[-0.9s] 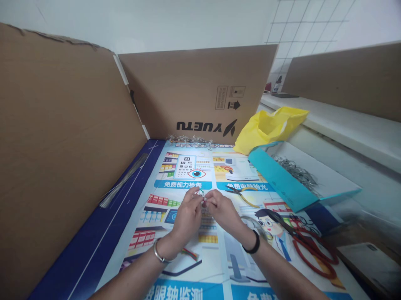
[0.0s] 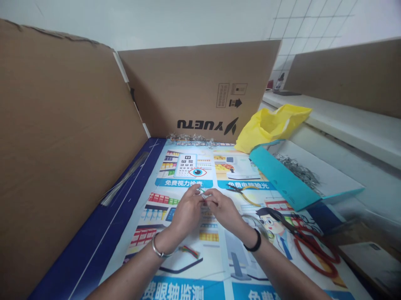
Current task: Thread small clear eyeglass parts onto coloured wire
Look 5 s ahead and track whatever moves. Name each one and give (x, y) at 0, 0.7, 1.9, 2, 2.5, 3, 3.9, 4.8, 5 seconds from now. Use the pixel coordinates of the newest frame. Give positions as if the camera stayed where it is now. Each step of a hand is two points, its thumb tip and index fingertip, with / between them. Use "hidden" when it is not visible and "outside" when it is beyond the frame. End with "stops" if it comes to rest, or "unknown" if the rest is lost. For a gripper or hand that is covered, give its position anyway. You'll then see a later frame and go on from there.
bunch of small clear eyeglass parts on red wire: (203, 197) (203, 201) (205, 205) (205, 204) (206, 206) (204, 209) (199, 200) (198, 206) (197, 208)
left hand: (198, 200)/(207, 205) (197, 204)/(204, 204) (203, 201)/(205, 198) (199, 200)/(203, 194) (203, 202)/(208, 201) (203, 201)/(205, 203) (198, 191)/(195, 192) (197, 198)/(198, 199) (198, 199)/(199, 199)
right hand: (211, 202)/(204, 196) (210, 205)/(203, 202) (209, 201)/(207, 202) (209, 200)/(207, 201) (208, 201)/(206, 201) (206, 201)/(202, 202) (206, 194)/(200, 192) (205, 197)/(202, 192) (207, 198)/(202, 192)

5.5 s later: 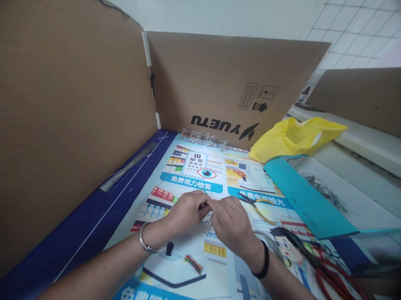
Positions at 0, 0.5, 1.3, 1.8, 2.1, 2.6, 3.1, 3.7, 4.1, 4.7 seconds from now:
bunch of small clear eyeglass parts on red wire: (207, 214) (210, 214) (209, 219) (207, 221) (208, 221) (208, 221) (207, 223) (208, 225) (210, 226) (211, 223)
right hand: (215, 211)/(205, 203) (219, 205)/(211, 198) (219, 208)/(215, 211) (218, 210)/(212, 212) (217, 212)/(211, 213) (218, 215)/(209, 212) (215, 215)/(213, 219) (216, 216)/(215, 221) (218, 215)/(216, 221) (218, 210)/(212, 214)

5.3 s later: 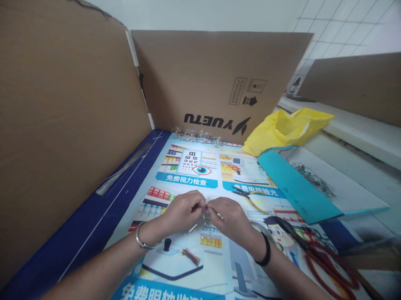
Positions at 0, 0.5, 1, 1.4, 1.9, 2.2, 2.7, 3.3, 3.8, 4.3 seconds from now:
left hand: (198, 207)/(201, 212) (199, 206)/(201, 210) (198, 207)/(202, 211) (203, 208)/(202, 209) (207, 211)/(201, 209) (207, 213)/(201, 210) stops
right hand: (212, 208)/(209, 214) (211, 209)/(206, 209) (213, 208)/(209, 215) (214, 207)/(210, 212) (214, 205)/(210, 211) (213, 205)/(213, 211) (217, 207)/(207, 205) (212, 207)/(207, 210) (213, 206)/(210, 212) (216, 204)/(214, 210)

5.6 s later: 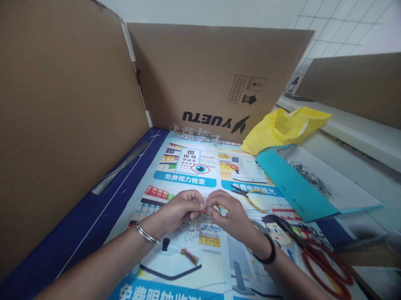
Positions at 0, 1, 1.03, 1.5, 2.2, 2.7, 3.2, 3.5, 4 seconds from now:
bunch of small clear eyeglass parts on red wire: (202, 222) (202, 223) (202, 223) (203, 224) (204, 222) (204, 221) (203, 216) stops
left hand: (207, 207)/(202, 208) (207, 209)/(201, 209) (207, 209)/(201, 209) (209, 212)/(201, 211) (200, 208)/(202, 212) (202, 208)/(201, 212) (201, 204)/(201, 207) (198, 200)/(198, 204) (201, 204)/(208, 207)
right hand: (212, 208)/(209, 211) (207, 208)/(208, 212) (207, 208)/(208, 212) (209, 210)/(209, 213) (211, 207)/(206, 209) (210, 209)/(207, 213) (217, 209)/(212, 213) (219, 216)/(214, 220) (219, 213)/(214, 218)

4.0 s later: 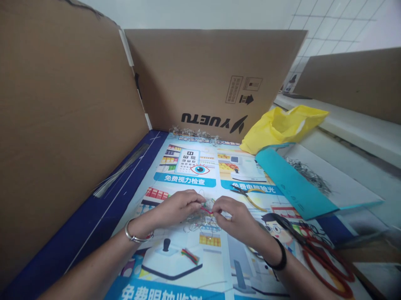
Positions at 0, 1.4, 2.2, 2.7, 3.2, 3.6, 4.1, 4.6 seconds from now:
bunch of small clear eyeglass parts on red wire: (204, 214) (210, 219) (210, 217) (208, 215) (207, 215) (208, 214) (207, 215) (207, 218)
left hand: (201, 204)/(207, 207) (204, 217)/(206, 221) (204, 219)/(205, 222) (201, 214)/(206, 223) (200, 213)/(204, 221) (199, 210)/(202, 213) (202, 214)/(201, 220) (206, 219)/(211, 219)
right hand: (218, 213)/(214, 217) (218, 213)/(214, 217) (213, 215)/(210, 219) (213, 216)/(213, 222) (211, 217)/(213, 222) (213, 213)/(211, 216) stops

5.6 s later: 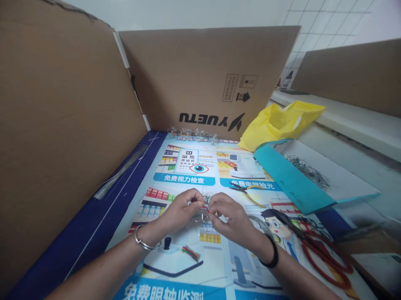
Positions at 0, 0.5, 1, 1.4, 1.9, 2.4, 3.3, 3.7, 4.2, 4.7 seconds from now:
bunch of small clear eyeglass parts on red wire: (203, 214) (203, 215) (206, 214) (205, 215) (204, 221) stops
left hand: (203, 202)/(202, 205) (206, 204)/(202, 209) (204, 205)/(204, 209) (205, 205)/(205, 209) (205, 205)/(205, 211) (205, 210)/(200, 208) (202, 210)/(204, 213) (204, 214)/(205, 217) (205, 212)/(202, 212) (204, 211)/(204, 215)
right hand: (213, 213)/(212, 219) (208, 211)/(207, 214) (211, 208)/(211, 208) (212, 208)/(210, 207) (208, 213)/(209, 211) (211, 212)/(210, 209) (213, 210)/(209, 213) (211, 211)/(205, 213) (211, 208)/(205, 208) (211, 210)/(207, 216)

